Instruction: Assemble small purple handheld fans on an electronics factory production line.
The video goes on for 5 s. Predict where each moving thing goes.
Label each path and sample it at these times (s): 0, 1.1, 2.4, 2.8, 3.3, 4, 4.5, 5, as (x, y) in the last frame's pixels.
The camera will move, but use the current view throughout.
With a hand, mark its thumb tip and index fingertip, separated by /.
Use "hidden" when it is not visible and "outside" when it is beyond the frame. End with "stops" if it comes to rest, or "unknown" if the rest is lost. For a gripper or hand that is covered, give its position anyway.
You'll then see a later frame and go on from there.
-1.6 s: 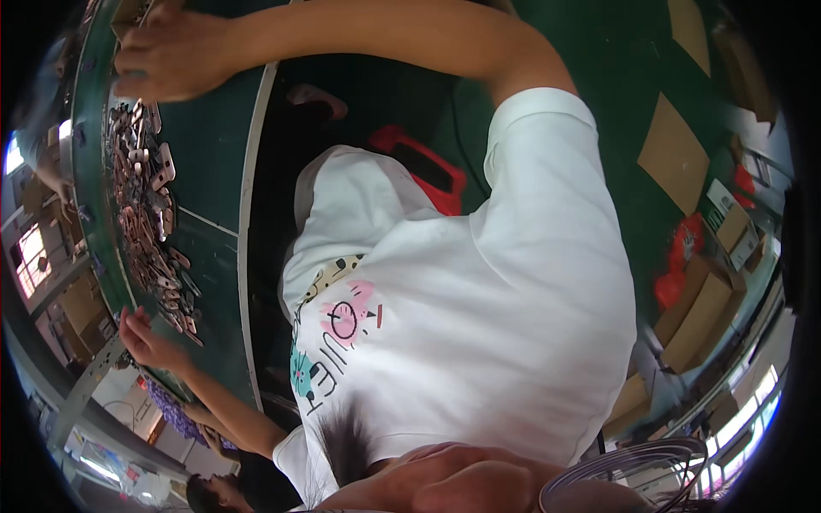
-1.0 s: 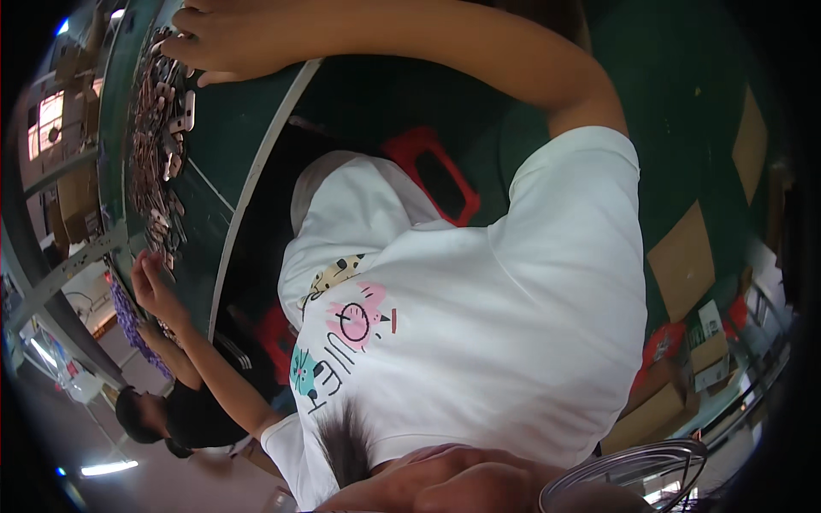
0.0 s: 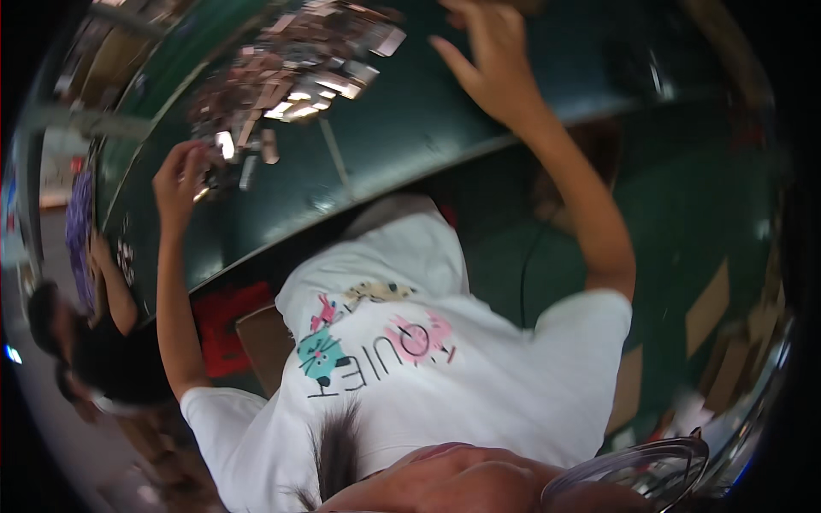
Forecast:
purple fan housing: hidden hidden hidden hidden hidden (174, 28) (191, 25) (211, 23)
oval metallic cover plate: hidden (173, 166) (181, 145) (190, 143) (190, 151) (204, 159) (199, 172) (201, 173)
left hand: (192, 153)/(198, 147) (178, 166)/(172, 169) (184, 154)/(192, 150) (188, 152)/(197, 149) (186, 153)/(198, 148) (203, 162)/(208, 159) (198, 170)/(199, 167) (195, 169)/(200, 167)
right hand: (437, 40)/(447, 2) (257, 32)/(254, 29) (188, 138)/(176, 135) (197, 139)/(186, 137) (194, 146)/(187, 139) (188, 44)/(181, 31) (225, 3)/outside (205, 29)/(216, 12)

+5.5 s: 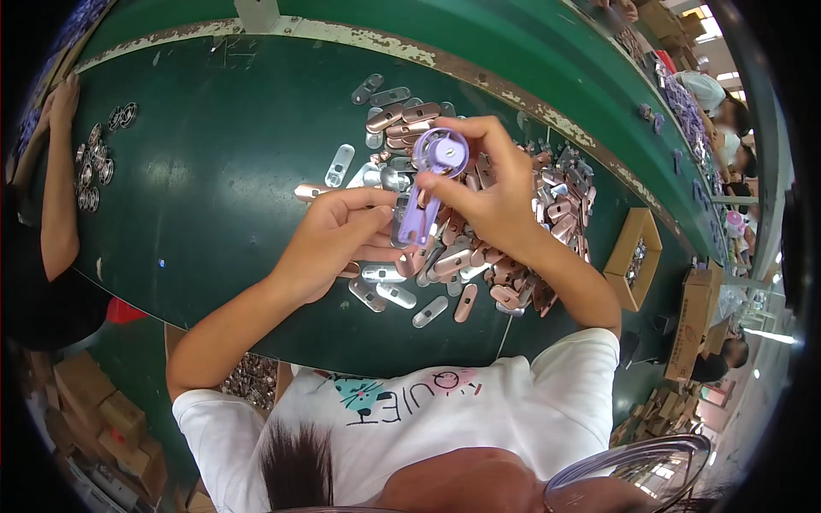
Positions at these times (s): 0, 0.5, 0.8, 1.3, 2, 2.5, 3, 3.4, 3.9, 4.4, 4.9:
purple fan housing: (428, 182) (407, 191) (405, 196) (393, 191) (476, 185) (476, 191) (485, 179) (491, 192) (467, 47) (348, 132) (379, 137)
left hand: (389, 207)/(407, 206) (386, 209)/(407, 210) (396, 216)/(412, 214) (391, 218)/(390, 213) (383, 242)/(367, 218) (353, 225)/(323, 224) (345, 220)/(324, 210) (358, 231)/(338, 221) (379, 201)/(363, 137) (390, 224)/(390, 168) (397, 223)/(396, 175)
right hand: (421, 180)/(442, 127) (401, 194)/(417, 137) (403, 200)/(411, 142) (403, 197)/(397, 140) (412, 182)/(402, 153) (400, 172)/(397, 150) (388, 174)/(400, 140) (377, 169)/(377, 149) (420, 43)/(421, 28) (392, 155)/(371, 103) (399, 163)/(380, 112)

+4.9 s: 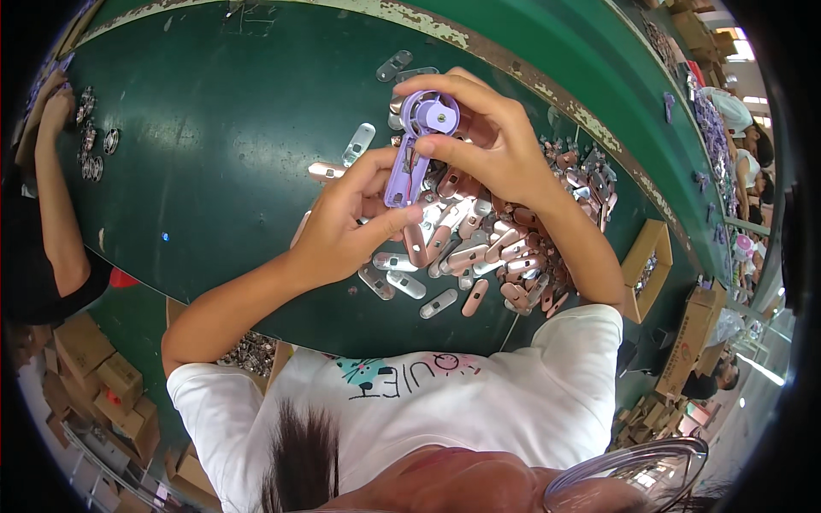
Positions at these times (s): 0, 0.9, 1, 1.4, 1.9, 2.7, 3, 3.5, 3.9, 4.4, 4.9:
purple fan housing: (417, 145) (456, 36) outside outside outside outside hidden hidden hidden hidden hidden
oval metallic cover plate: hidden hidden hidden hidden hidden hidden hidden (395, 163) (401, 175) (406, 177) (410, 202)
left hand: (415, 212)/(417, 161) (419, 227)/(399, 129) (409, 227)/(412, 162) (370, 206)/(372, 170) (368, 211)/(360, 187) (370, 234)/(354, 211) (382, 230)/(381, 206) (375, 173)/(362, 168) (387, 190)/(397, 165) (404, 189)/(405, 182) (401, 206)/(395, 213)
right hand: (422, 149)/(407, 93) (471, 31)/(463, 12) outside (433, 72)/(424, 37) (401, 157)/(401, 140) (394, 154)/(404, 145) (444, 162)/(450, 153) (430, 178)/(426, 159) (425, 181)/(419, 160) (420, 187)/(413, 173) outside

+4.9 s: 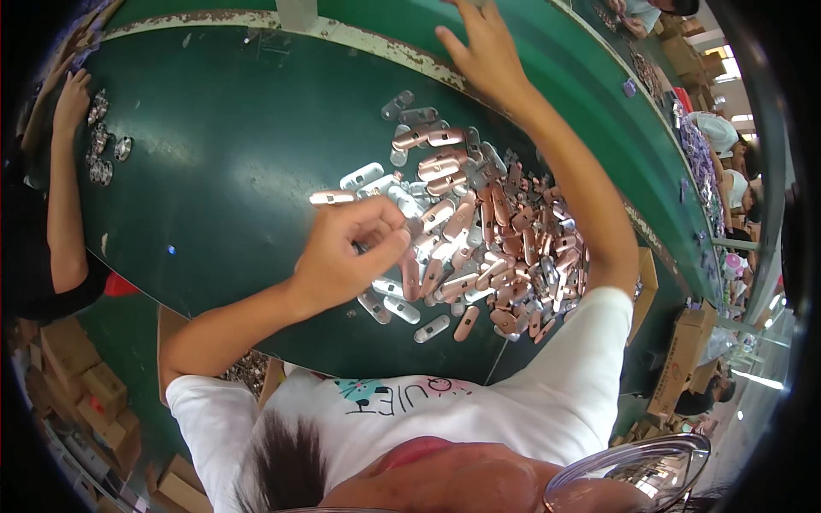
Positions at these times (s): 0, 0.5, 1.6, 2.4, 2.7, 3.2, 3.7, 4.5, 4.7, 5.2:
purple fan housing: hidden hidden (430, 225) (428, 222) (433, 228) (479, 221) (497, 297) (515, 259) (522, 81) (614, 82)
left hand: (404, 234)/(398, 240) (408, 228)/(408, 233) (408, 211)/(422, 214) (411, 228)/(412, 223) (414, 231)/(419, 222) (385, 243)/(385, 224) (383, 293)/(372, 271) (383, 244)/(394, 205) (372, 197)/(381, 152) (380, 228)/(398, 204)
right hand: (442, 32)/(446, 5) outside (429, 208)/(427, 164) (429, 213)/(420, 194) (428, 215)/(422, 192) (420, 192)/(418, 172) (434, 260)/(432, 239) (431, 194)/(440, 152) (465, 49)/(477, 44) (407, 160)/(403, 143)

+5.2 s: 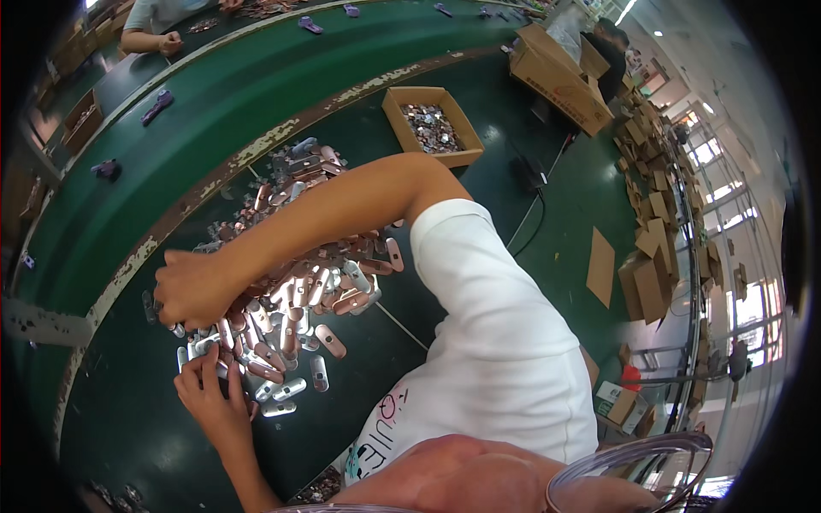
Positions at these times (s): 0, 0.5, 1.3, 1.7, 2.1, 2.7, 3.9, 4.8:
oval metallic cover plate: hidden hidden (148, 364) (150, 366) (152, 364) (192, 348) (206, 360) (196, 366)
left hand: (228, 370)/(212, 349) (200, 371)/(196, 363) (153, 378)/(150, 371) (155, 378)/(150, 363) (153, 376)/(151, 365) (193, 355)/(195, 346) (199, 364)/(184, 349) (195, 367)/(184, 354)
right hand: (189, 321)/(178, 316) (193, 331)/(189, 321) (211, 360)/(201, 361) (206, 363)/(201, 353) (214, 368)/(209, 361) (213, 341)/(202, 337) (205, 345)/(189, 339) (112, 268)/(97, 257)

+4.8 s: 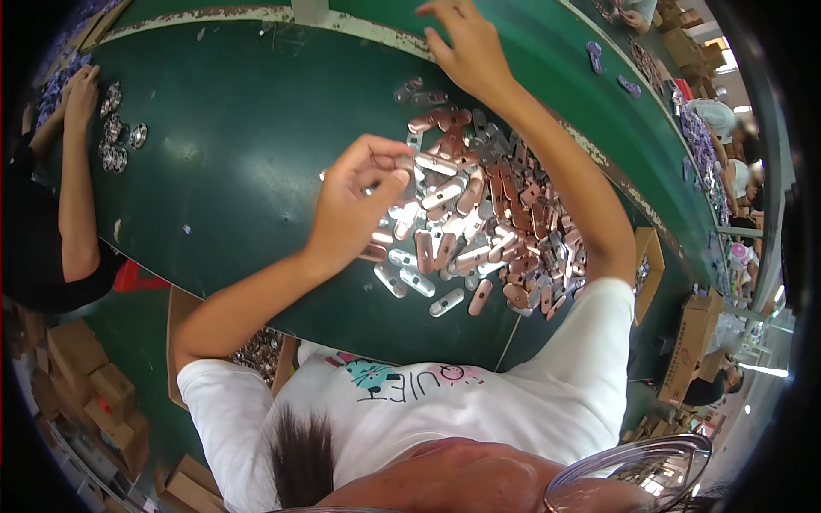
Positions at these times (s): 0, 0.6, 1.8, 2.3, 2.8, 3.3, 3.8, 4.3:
left hand: (405, 176)/(408, 157) (406, 188)/(408, 165) (413, 181)/(424, 178) (430, 197)/(416, 164) (428, 200)/(420, 161) (409, 183)/(405, 146) (412, 189)/(409, 170) (402, 229)/(391, 219)
right hand: (429, 31)/(431, 9) outside (432, 174)/(424, 132) (441, 180)/(430, 135) (449, 186)/(443, 137) (436, 181)/(424, 153) (434, 177)/(430, 152) (449, 199)/(448, 172)

